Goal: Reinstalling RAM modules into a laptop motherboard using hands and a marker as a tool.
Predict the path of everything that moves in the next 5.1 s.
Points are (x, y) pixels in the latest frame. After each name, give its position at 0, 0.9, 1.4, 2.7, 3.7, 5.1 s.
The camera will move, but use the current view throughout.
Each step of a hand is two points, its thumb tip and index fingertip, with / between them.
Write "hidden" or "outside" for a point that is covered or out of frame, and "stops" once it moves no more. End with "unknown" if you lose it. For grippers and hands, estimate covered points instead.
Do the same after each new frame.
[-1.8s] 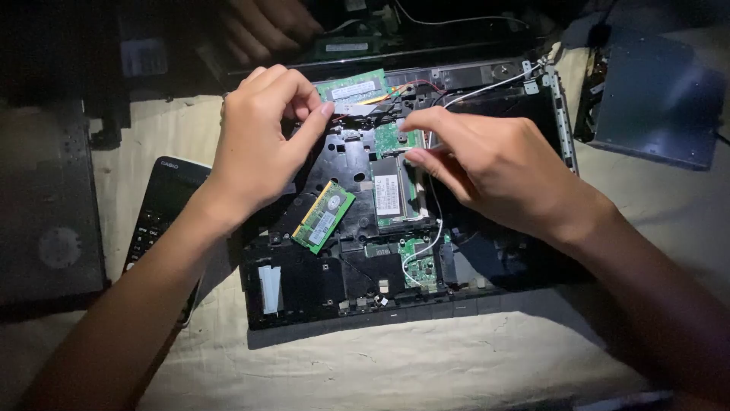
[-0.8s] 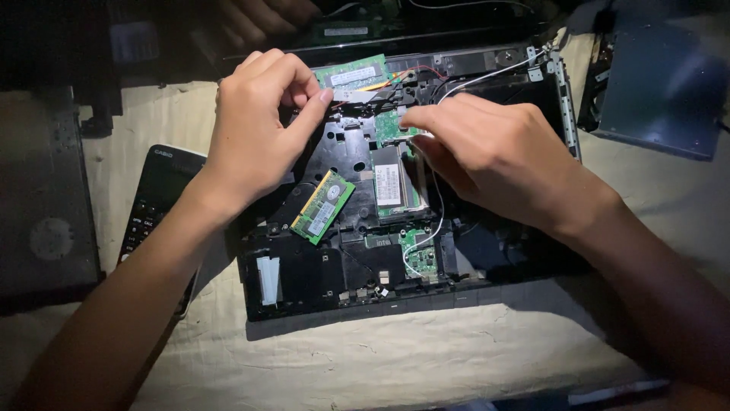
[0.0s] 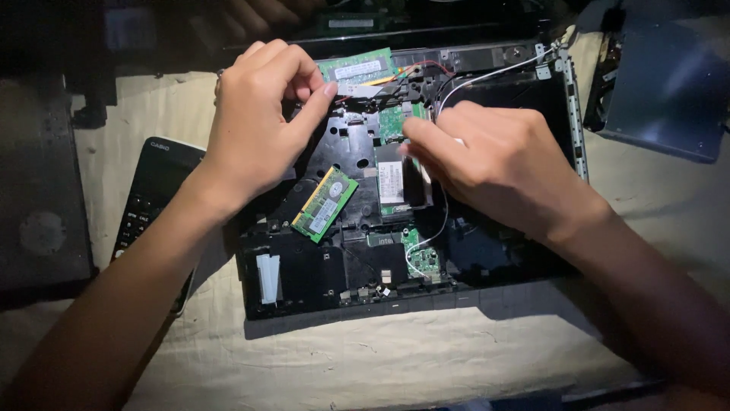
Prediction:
green RAM module with oval sticker: (324, 204) (324, 204) (324, 204) (254, 167) (255, 165) (254, 161)
white marker: (454, 143) (448, 138) (396, 126) hidden hidden hidden
white ribbon cable with blue tip: (358, 90) (360, 92) (363, 122) stops
left hand: (330, 83)/(313, 98) (331, 86)/(313, 102) (359, 233)/(318, 162) (256, 154)/(251, 142) (257, 147)/(246, 148) (259, 143)/(251, 138)
right hand: (405, 144)/(419, 137) (436, 152)/(422, 123) (356, 169)/(372, 145) (265, 205)/(250, 173) (257, 219)/(235, 192) (253, 209)/(265, 194)

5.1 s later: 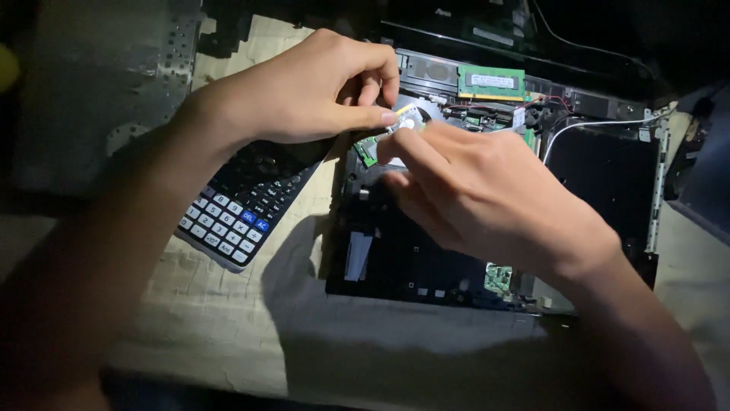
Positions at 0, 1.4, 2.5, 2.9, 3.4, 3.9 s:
left hand: (392, 118)/(385, 110) (402, 120)/(386, 120) (398, 164)/(381, 117) (395, 167)/(377, 118) (390, 153)/(376, 121) (387, 152)/(373, 122)
right hand: (392, 180)/(408, 169) (407, 192)/(386, 150) (398, 166)/(394, 144) (389, 165)/(392, 166) (399, 200)/(394, 187) (390, 208)/(389, 202)

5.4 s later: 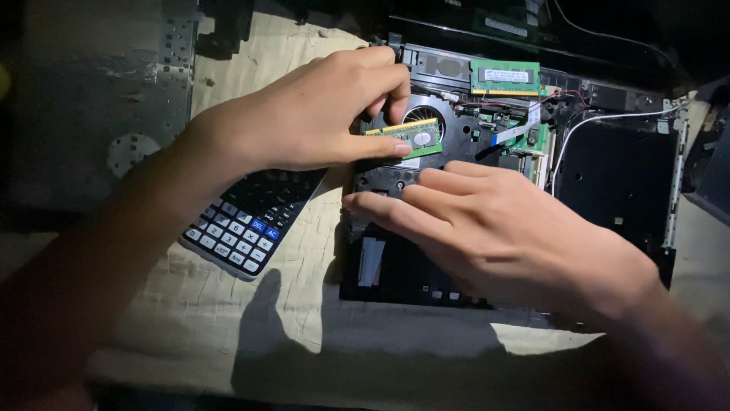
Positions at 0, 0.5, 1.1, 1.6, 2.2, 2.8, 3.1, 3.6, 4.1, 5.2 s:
right hand: (421, 216)/(357, 196) (426, 283)/(398, 236) (398, 220)/(370, 210) (398, 217)/(397, 203) (413, 225)/(393, 201) (389, 229)/(422, 221) (409, 224)/(404, 202) (412, 232)/(386, 209) (404, 221)/(410, 209) (413, 220)/(407, 209)

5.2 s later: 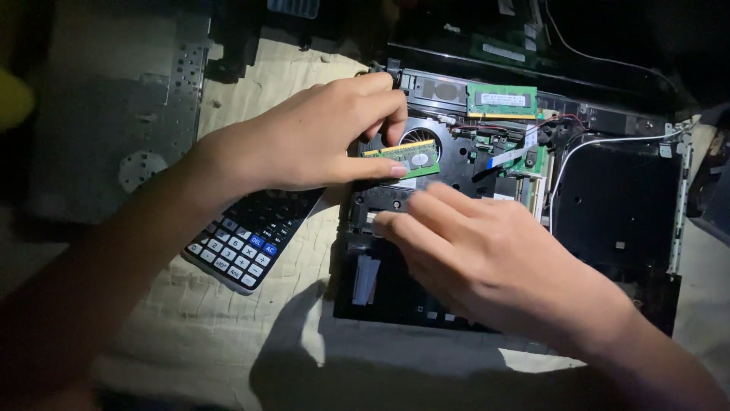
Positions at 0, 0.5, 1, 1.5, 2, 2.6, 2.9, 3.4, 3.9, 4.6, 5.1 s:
right hand: (404, 240)/(397, 230) (401, 239)/(389, 224) (454, 247)/(455, 235) (459, 243)/(493, 250) (447, 249)/(422, 231) (450, 241)/(464, 233) (441, 249)/(477, 241) (475, 259)/(438, 235) (483, 250)/(443, 230) (475, 259)/(454, 235) (462, 252)/(481, 256)

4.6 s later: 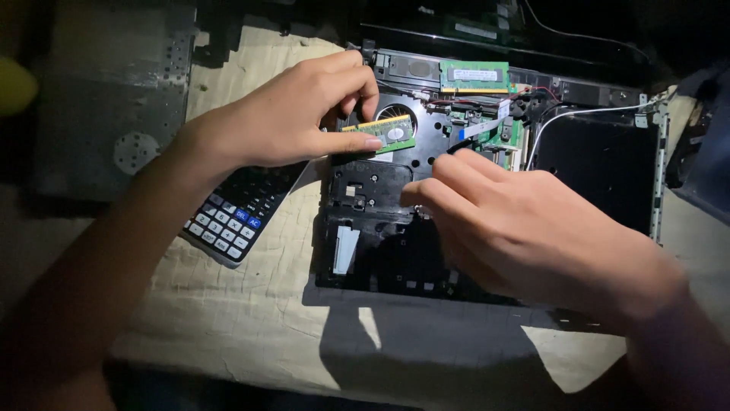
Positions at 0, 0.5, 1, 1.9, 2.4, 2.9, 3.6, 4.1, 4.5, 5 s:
white marker: (419, 209) hidden hidden hidden (428, 205) hidden hidden hidden (410, 195) hidden
left hand: (377, 147)/(363, 123) (375, 145)/(365, 122) (376, 149)/(361, 119) (433, 203)/(432, 197) (434, 231)/(427, 201) (439, 210)/(413, 224) (440, 206)/(438, 199) (411, 197)/(420, 217) (437, 203)/(427, 195) (420, 211)/(452, 201)
right hand: (444, 223)/(422, 201) (430, 215)/(448, 219) (436, 218)/(406, 188) (464, 200)/(446, 196) (393, 224)/(468, 230) (459, 216)/(461, 237) (411, 200)/(460, 219) (458, 211)/(450, 216) (413, 191)/(466, 231) (459, 201)/(465, 236)

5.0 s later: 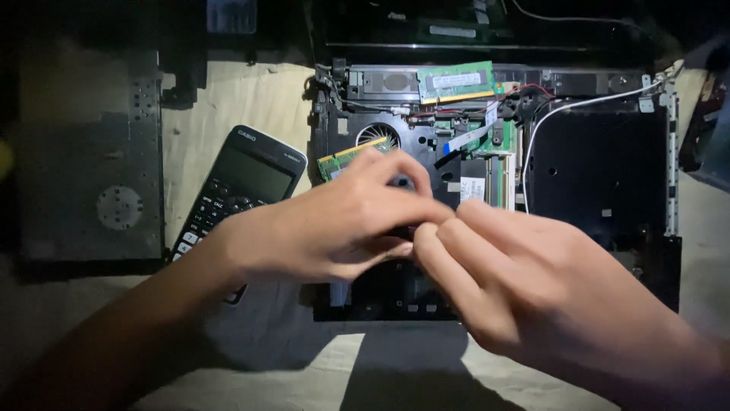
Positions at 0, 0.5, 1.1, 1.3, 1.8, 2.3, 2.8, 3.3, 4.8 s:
white marker: hidden hidden hidden hidden (416, 198) (393, 206) (382, 197) (385, 194) (356, 204)
left hand: (413, 243)/(446, 229) (424, 244)/(416, 239) (352, 126)/(358, 110) (363, 146)/(377, 124) (335, 156)/(342, 146) (321, 188)/(363, 186) (314, 187)/(358, 184) (335, 200)/(361, 194) (374, 212)/(354, 197)
right hand: (449, 241)/(461, 274) (436, 228)/(453, 255) (464, 235)/(468, 252) (439, 244)/(451, 249) (416, 213)/(438, 231) (378, 232)/(387, 220) (372, 214)/(368, 203) (374, 208)/(376, 201) (345, 200)/(410, 226)

